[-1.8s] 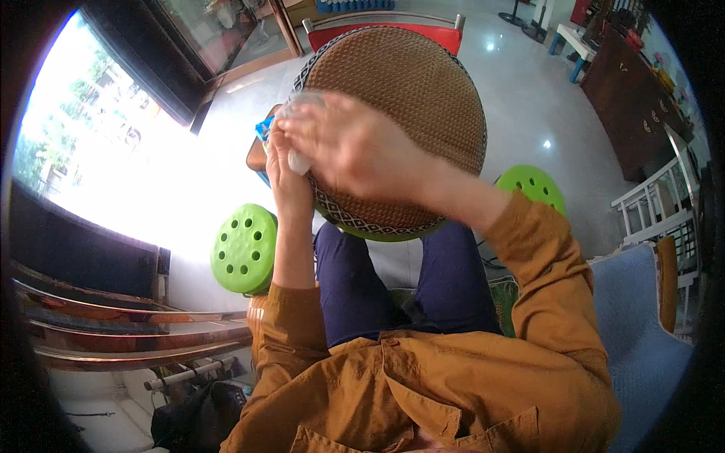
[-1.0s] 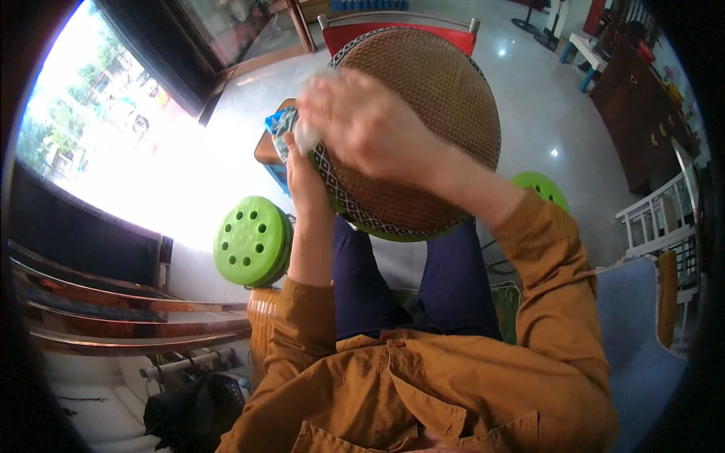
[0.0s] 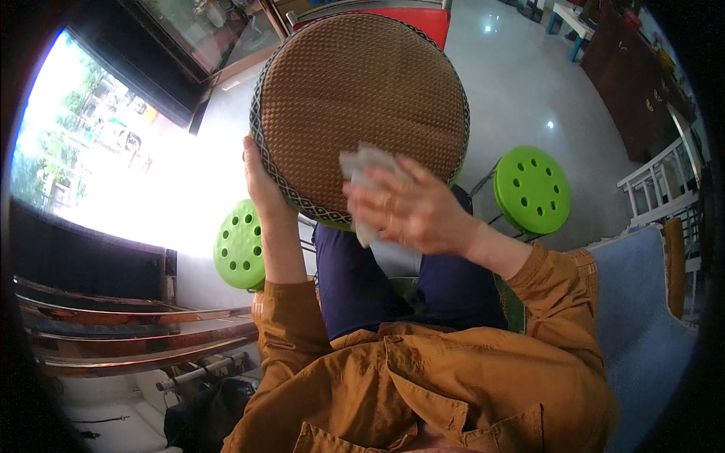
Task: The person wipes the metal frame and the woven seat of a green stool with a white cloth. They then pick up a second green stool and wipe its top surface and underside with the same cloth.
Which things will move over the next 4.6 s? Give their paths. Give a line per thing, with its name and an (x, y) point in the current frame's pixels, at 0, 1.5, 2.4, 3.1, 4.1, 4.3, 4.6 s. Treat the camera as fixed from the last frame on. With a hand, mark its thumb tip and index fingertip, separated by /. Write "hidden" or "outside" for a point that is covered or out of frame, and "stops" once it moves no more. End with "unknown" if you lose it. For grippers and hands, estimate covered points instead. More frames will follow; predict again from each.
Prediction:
white cloth: (365, 176) (431, 37) (489, 146) (243, 183) (264, 225) (269, 221) (281, 230)
green stool with woven seat cover: (360, 119) (357, 119) (313, 156) (178, 244) (219, 238) (225, 236) (243, 242)
left hand: (247, 142)/(273, 123) (242, 142)/(264, 124) (206, 188)/(214, 168) (125, 270)/(139, 259) (177, 229)/(183, 233) (188, 229)/(192, 231) (211, 247)/(205, 247)
right hand: (379, 223)/(353, 205) (437, 51)/(428, 43) (475, 105)/(466, 95) (201, 161)/(212, 164) (251, 245)/(261, 237) (256, 239)/(266, 234) (271, 244)/(272, 235)

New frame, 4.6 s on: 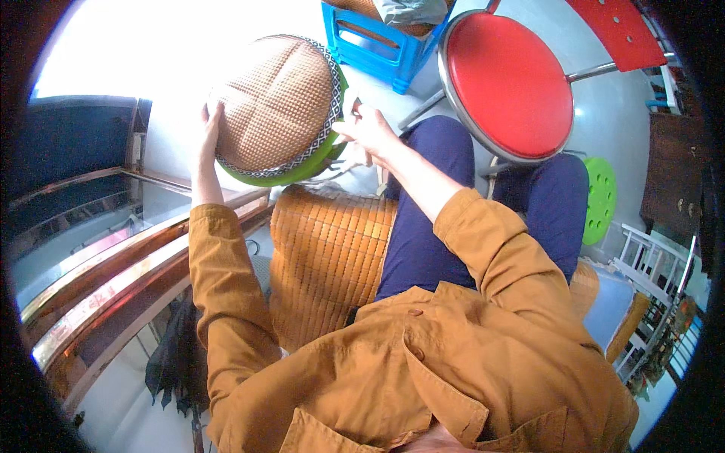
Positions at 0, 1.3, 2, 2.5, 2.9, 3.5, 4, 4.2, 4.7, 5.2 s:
white cloth: (352, 111) (589, 227) (585, 254) (587, 239) (587, 242) (649, 283) (651, 287) (608, 267) (564, 258) (587, 240)
green stool with perforated seat: (597, 200) (597, 200) (593, 205) (575, 199) (575, 201) (622, 221) (646, 188) (609, 179) (547, 202) (546, 234)
left hand: (218, 104)/(205, 103) (478, 98)/(491, 70) (577, 194)/(568, 179) (572, 184)/(559, 168) (576, 184)/(571, 181) (631, 214)/(623, 195) (634, 276)/(644, 192) (562, 273)/(576, 188) (496, 255)/(504, 201) (474, 254)/(482, 204)
right hand: (333, 127)/(333, 113) (591, 223)/(587, 218) (593, 250)/(591, 247) (594, 230)/(590, 230) (595, 230)/(589, 232) (647, 278)/(645, 272) (648, 277)/(654, 267) (618, 249)/(623, 235) (569, 243)/(573, 221) (591, 241)/(587, 233)

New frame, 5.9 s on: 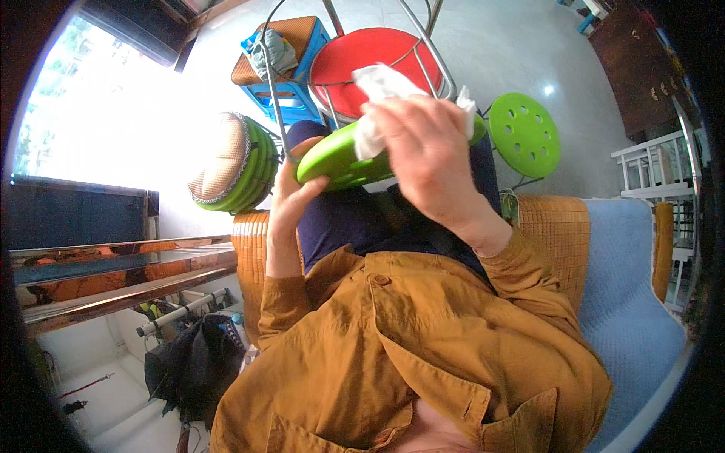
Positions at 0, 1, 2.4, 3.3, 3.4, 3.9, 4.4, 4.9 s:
white cloth: (385, 93) (447, 74) (453, 27) outside outside outside outside (343, 20)
green stool with perforated seat: (353, 159) (373, 130) (366, 106) (382, 70) (379, 62) (371, 36) stops
left hand: (328, 178)/(317, 139) (284, 133)/(304, 124) (278, 90)/(273, 74) (297, 19)/(304, 24) (300, 13)/(308, 21) (271, 19)/(288, 20) (277, 31)/(298, 36) (278, 27)/(299, 35)
right hand: (391, 136)/(371, 108) (457, 101)/(461, 75) (452, 48)/(455, 32) outside outside outside outside (370, 54)/(342, 38)

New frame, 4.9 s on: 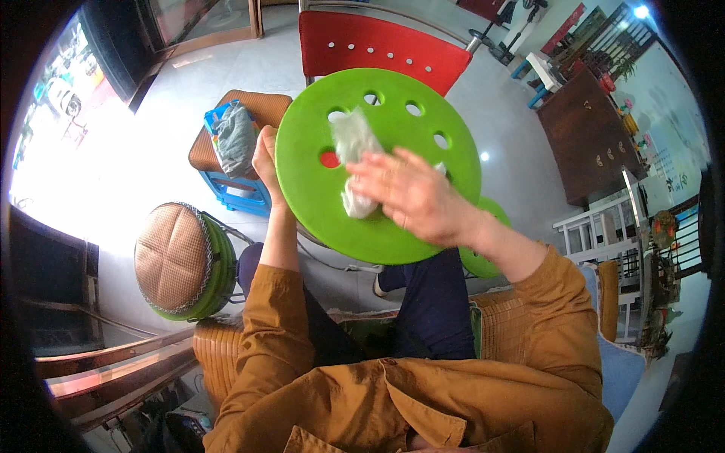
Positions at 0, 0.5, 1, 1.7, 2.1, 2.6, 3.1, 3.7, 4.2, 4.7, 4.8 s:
white cloth: (357, 153) (382, 82) (356, 127) (375, 148) (354, 120) (308, 83) (323, 69) (271, 114) (389, 130) (273, 107) (260, 121)
left hand: (266, 128)/(288, 141) (270, 123)/(287, 137) (273, 120)/(288, 133) (271, 118)/(286, 133) (274, 118)/(290, 135) (281, 118)/(293, 125) (274, 115)/(289, 131) (279, 126)/(283, 120) (273, 116)/(287, 132) (282, 123)/(286, 115) (275, 121)/(281, 112)
right hand: (382, 204)/(355, 181) (379, 121)/(378, 87) (380, 154)/(354, 140) (398, 193)/(376, 160) (376, 126)/(357, 119) (316, 111)/(304, 93) (339, 67)/(334, 62) (292, 133)/(275, 116) (411, 174)/(391, 139) (288, 134)/(271, 109) (276, 131)/(264, 105)

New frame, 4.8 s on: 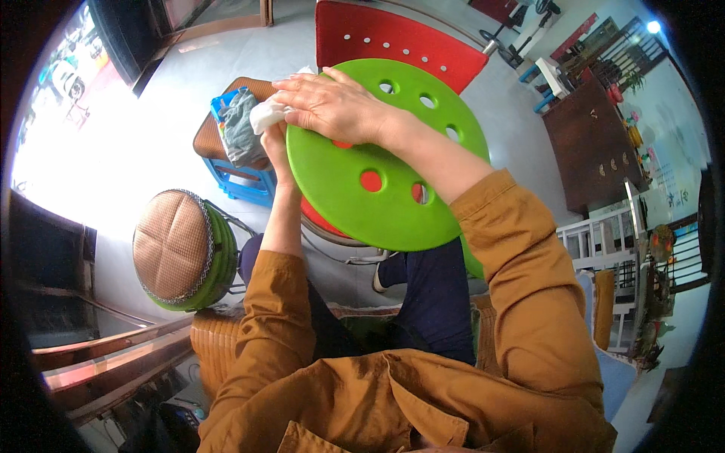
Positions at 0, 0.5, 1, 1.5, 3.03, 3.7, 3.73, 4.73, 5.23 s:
white cloth: (272, 110) (378, 119) (329, 60) (431, 110) (412, 64) (435, 87) (428, 89) (465, 144) (425, 106)
left hand: (286, 111)/(292, 102) (282, 110)/(296, 125) (284, 106)/(298, 121) (286, 107)/(299, 117) (282, 104)/(294, 120) (282, 104)/(296, 120) (282, 104)/(295, 121) (274, 103)/(290, 118) (257, 94)/(261, 89)
right hand: (288, 122)/(277, 94) (396, 169)/(383, 125) (343, 83)/(346, 54) (455, 111)/(437, 97) (432, 87)/(422, 73) (442, 121)/(433, 99) (435, 126)/(423, 103) (472, 191)/(465, 165) (414, 147)/(404, 120)

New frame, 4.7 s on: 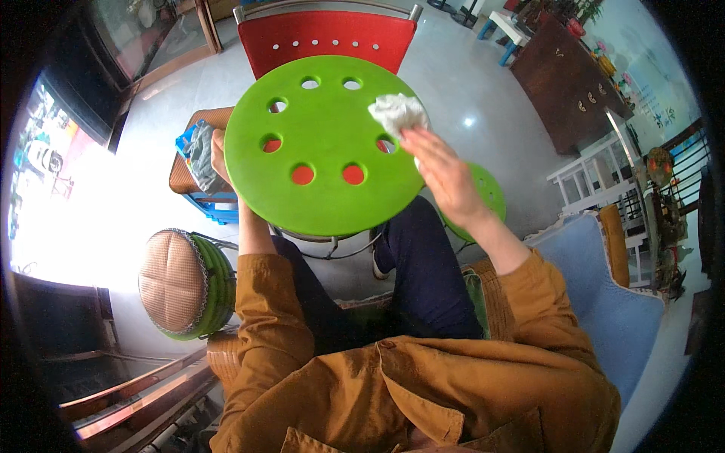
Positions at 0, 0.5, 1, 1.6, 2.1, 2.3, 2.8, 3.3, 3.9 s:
white cloth: (399, 116) (350, 91) (381, 59) (406, 91) (375, 131) (382, 122) (375, 61) (374, 97) (361, 123)
green stool with perforated seat: (326, 143) (335, 142) (324, 135) (319, 128) (313, 131) (311, 130) (310, 127) (309, 129) (313, 125)
left hand: (219, 131)/(238, 139) (201, 128)/(206, 122) (255, 120)/(243, 99) (254, 114)/(241, 95) (246, 105)/(238, 92) (244, 102)/(236, 88) (240, 97)/(235, 91) (238, 99)/(234, 95) (232, 97)/(236, 96)
right hand: (420, 159)/(404, 136) (351, 133)/(334, 111) (384, 79)/(380, 73) (399, 76)/(399, 71) (389, 190)/(367, 166) (389, 169)/(372, 146) (389, 93)/(381, 76) (380, 137)/(365, 115) (368, 177)/(350, 150)

